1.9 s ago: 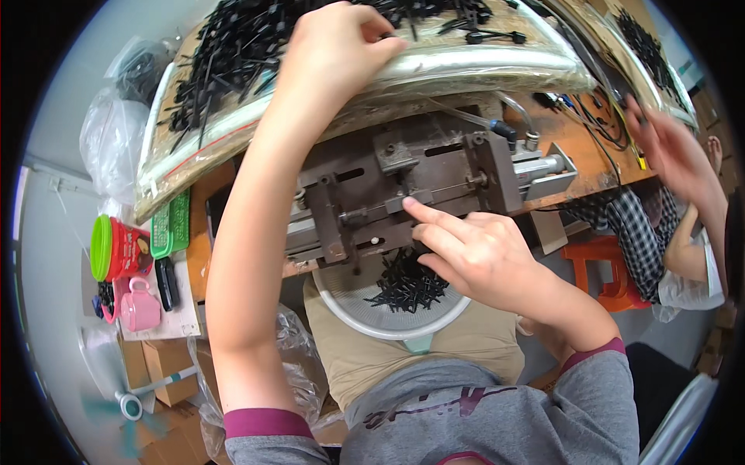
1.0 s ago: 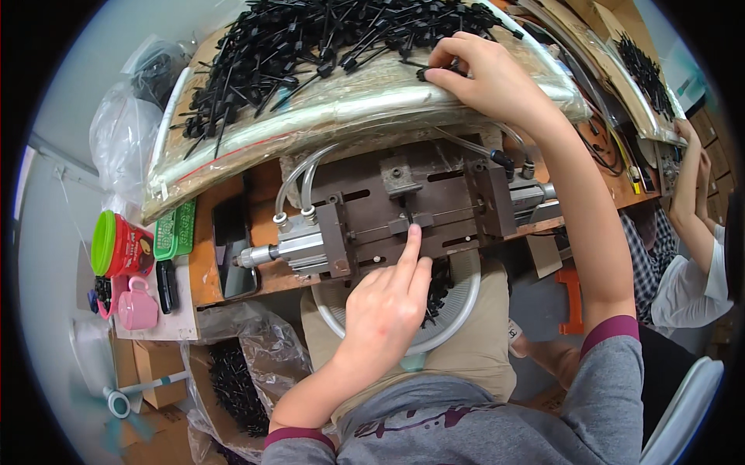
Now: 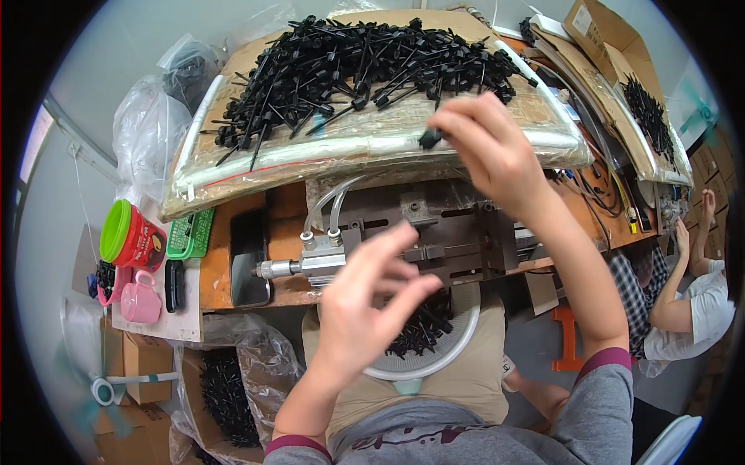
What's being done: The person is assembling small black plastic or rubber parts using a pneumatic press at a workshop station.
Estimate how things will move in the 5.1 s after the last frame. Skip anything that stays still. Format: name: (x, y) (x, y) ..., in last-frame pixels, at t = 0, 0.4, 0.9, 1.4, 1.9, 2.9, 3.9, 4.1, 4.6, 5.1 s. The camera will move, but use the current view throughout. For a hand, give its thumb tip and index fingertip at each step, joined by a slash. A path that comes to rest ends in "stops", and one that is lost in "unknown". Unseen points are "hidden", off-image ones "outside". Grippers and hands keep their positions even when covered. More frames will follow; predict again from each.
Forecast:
black plastic wand: (431, 138) (412, 232) (423, 244) hidden hidden hidden hidden hidden hidden hidden
black plastic wand: hidden (460, 179) (483, 215) (443, 242) (425, 240) hidden hidden hidden hidden hidden
black plastic wand: hidden (446, 255) (531, 236) (480, 284) (519, 244) (422, 240) hidden hidden hidden hidden
black plastic wand: hidden hidden hidden hidden hidden hidden (478, 198) (433, 254) (426, 243) hidden
black plastic wand: hidden hidden hidden hidden hidden hidden hidden hidden (403, 183) (424, 241)
black plastic wand: hidden hidden hidden hidden hidden hidden hidden hidden (388, 124) (365, 127)
left hand: (432, 287)/(417, 239) (418, 285)/(422, 254) (428, 305)/(429, 286) (441, 294)/(441, 271) (427, 306)/(428, 286) (432, 306)/(428, 287) (428, 112)/(415, 102) (434, 100)/(422, 98) (398, 239)/(408, 204) (429, 305)/(430, 288)
right hand: (448, 148)/(438, 125) (458, 238)/(445, 204) (504, 243)/(491, 217) (460, 295)/(448, 263) (511, 256)/(484, 264) (464, 97)/(455, 88) (471, 247)/(476, 218) (438, 311)/(445, 294) (431, 298)/(438, 280) (397, 129)/(379, 116)

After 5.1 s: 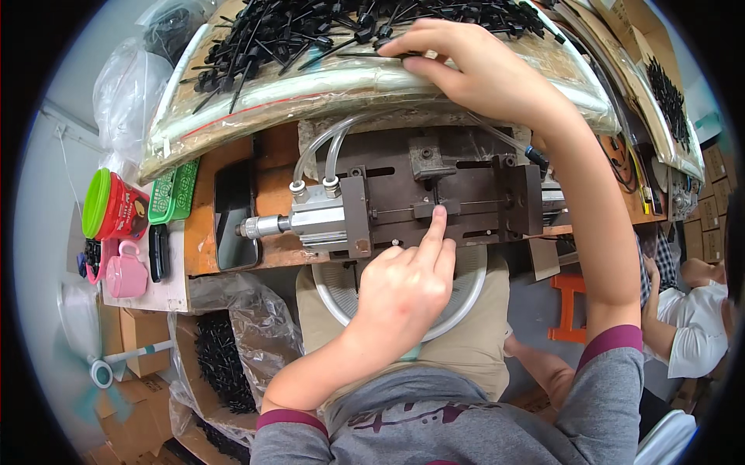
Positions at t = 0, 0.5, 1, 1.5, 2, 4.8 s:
black plastic wand: (435, 194) (439, 220) hidden hidden hidden hidden
black plastic wand: (372, 55) (469, 202) (433, 194) hidden hidden hidden
left hand: (438, 268)/(441, 249) (412, 99)/(406, 79) (408, 56)/(402, 38) (434, 281)/(436, 259) (439, 268)/(439, 247) (340, 41)/(331, 31)
right hand: (409, 64)/(388, 50) (478, 258)/(477, 239) (452, 252)/(452, 227) (490, 29)/(473, 11) outside (464, 180)/(471, 162)

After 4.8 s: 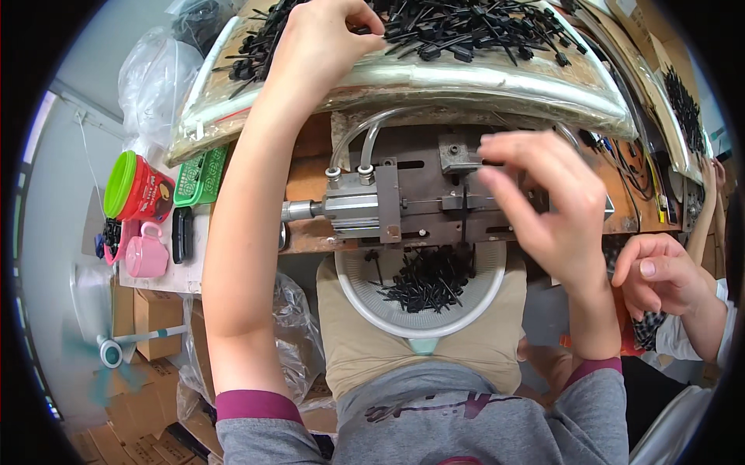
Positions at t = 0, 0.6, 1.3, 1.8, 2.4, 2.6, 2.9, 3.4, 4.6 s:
black plastic wand: hidden (327, 20) (144, 201) (153, 221) (399, 195) (458, 195) (447, 199) (372, 254) (411, 261)
left hand: (374, 40)/(365, 31) (345, 31)/(341, 15) (193, 226)/(161, 211) (204, 248)/(169, 236) (400, 289)/(403, 260) (461, 275)/(464, 251) (441, 279)/(448, 253) (389, 312)/(384, 294) (421, 315)/(426, 301)
right hand: (490, 174)/(497, 157) (509, 111)/(509, 98) (512, 122)/(517, 109) (509, 120)/(514, 105) (518, 64)/(513, 52) (514, 46)/(507, 36) (551, 88)/(544, 74) (583, 149)/(580, 137) (590, 167)/(590, 148)

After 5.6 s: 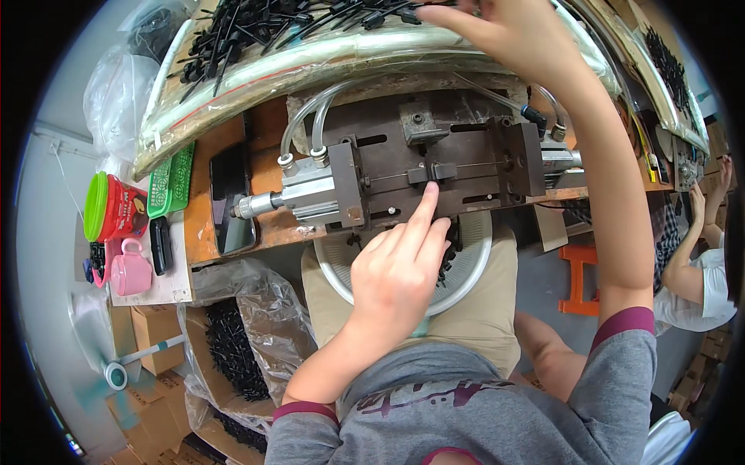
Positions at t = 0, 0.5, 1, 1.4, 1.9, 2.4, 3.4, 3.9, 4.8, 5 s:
black plastic wand: hidden hidden (398, 32) (441, 187) (425, 161) hidden hidden hidden hidden hidden
black plastic wand: hidden hidden hidden hidden hidden hidden (428, 158) (443, 181) hidden hidden
black plastic wand: hidden hidden hidden hidden hidden hidden hidden (384, 134) (426, 162) (428, 161)
left hand: (440, 248)/(439, 225) (443, 240)/(438, 217) (368, 47)/(359, 22) (430, 26)/(413, 20) outside (443, 240)/(444, 213) (381, 11)/outside (411, 123)/(398, 118) (437, 233)/(438, 211) (436, 235)/(435, 211)
right hand: (428, 11)/(429, 4) (406, 36)/(421, 24) (429, 86)/(432, 58) (452, 234)/(456, 211) (454, 238)/(446, 219) (413, 18)/(425, 10) (452, 238)/(448, 222) (508, 8)/outside (476, 21)/(481, 10) (486, 26)/(488, 14)

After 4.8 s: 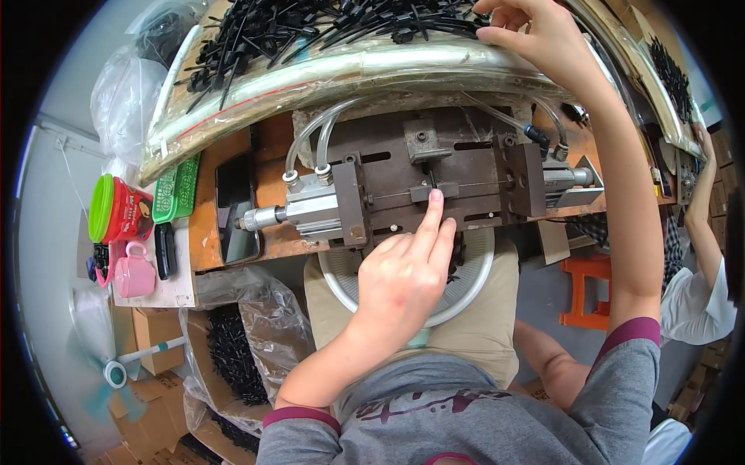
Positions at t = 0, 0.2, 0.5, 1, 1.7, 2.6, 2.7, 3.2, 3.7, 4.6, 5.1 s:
black plastic wand: (432, 179) (433, 178) (437, 209) hidden hidden hidden hidden hidden hidden hidden hidden
black plastic wand: hidden (487, 34) (504, 101) (434, 179) hidden hidden hidden hidden hidden hidden hidden
black plastic wand: hidden hidden hidden hidden (455, 34) (433, 175) (434, 177) hidden hidden hidden hidden
black plastic wand: hidden hidden hidden hidden hidden hidden (401, 74) (432, 177) (438, 205) hidden hidden
black plastic wand: hidden hidden hidden hidden hidden hidden hidden (477, 34) (514, 119) (440, 217) hidden
black plastic wand: hidden hidden hidden hidden hidden hidden hidden hidden hidden (419, 186) (433, 176)
left hand: (440, 249)/(442, 228) (439, 251)/(439, 227) (423, 107)/(430, 81) outside (440, 254)/(440, 232) (404, 58)/(398, 32) (408, 129)/(405, 85) (437, 253)/(440, 232) (402, 86)/(416, 61) (435, 260)/(430, 233) (443, 252)/(440, 231)
right hand: (485, 37)/(491, 25) (495, 42)/(497, 29) (520, 157)/(510, 129) (458, 254)/(447, 233) (482, 47)/(478, 38) (444, 248)/(451, 237) (443, 242)/(453, 221) (506, 46)/(494, 35) (512, 171)/(515, 147) (405, 50)/(434, 40) (380, 50)/(415, 46)

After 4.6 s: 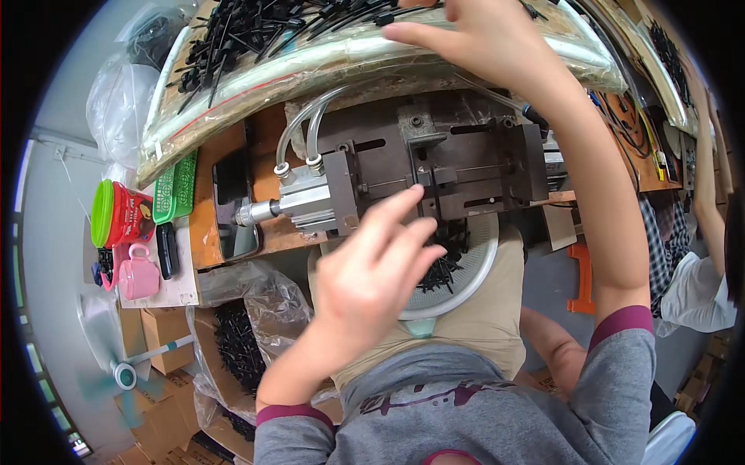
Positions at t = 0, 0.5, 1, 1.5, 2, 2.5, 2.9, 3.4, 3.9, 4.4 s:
black plastic wand: (414, 172) (430, 162) hidden hidden hidden hidden hidden hidden hidden hidden
black plastic wand: hidden hidden hidden (413, 48) (431, 162) (431, 198) hidden hidden hidden hidden
black plastic wand: hidden hidden hidden hidden hidden (461, 142) (433, 161) hidden hidden hidden
black plastic wand: hidden hidden hidden hidden hidden hidden hidden hidden (487, 35) (428, 160)
left hand: (434, 248)/(427, 220) (443, 240)/(439, 218) (426, 9)/outside (430, 64)/(416, 48) (442, 241)/(439, 219) (406, 10)/outside (426, 22)/(397, 14) (441, 246)/(442, 216) (452, 238)/(447, 205) (453, 25)/(409, 20)
right hand: (392, 34)/(423, 23) (367, 36)/(405, 31) (452, 243)/(459, 229) (448, 207)/(457, 188) (446, 17)/outside (474, 199)/(473, 174) (458, 236)/(450, 222) (494, 12)/outside (483, 87)/(483, 53) (448, 241)/(450, 226)

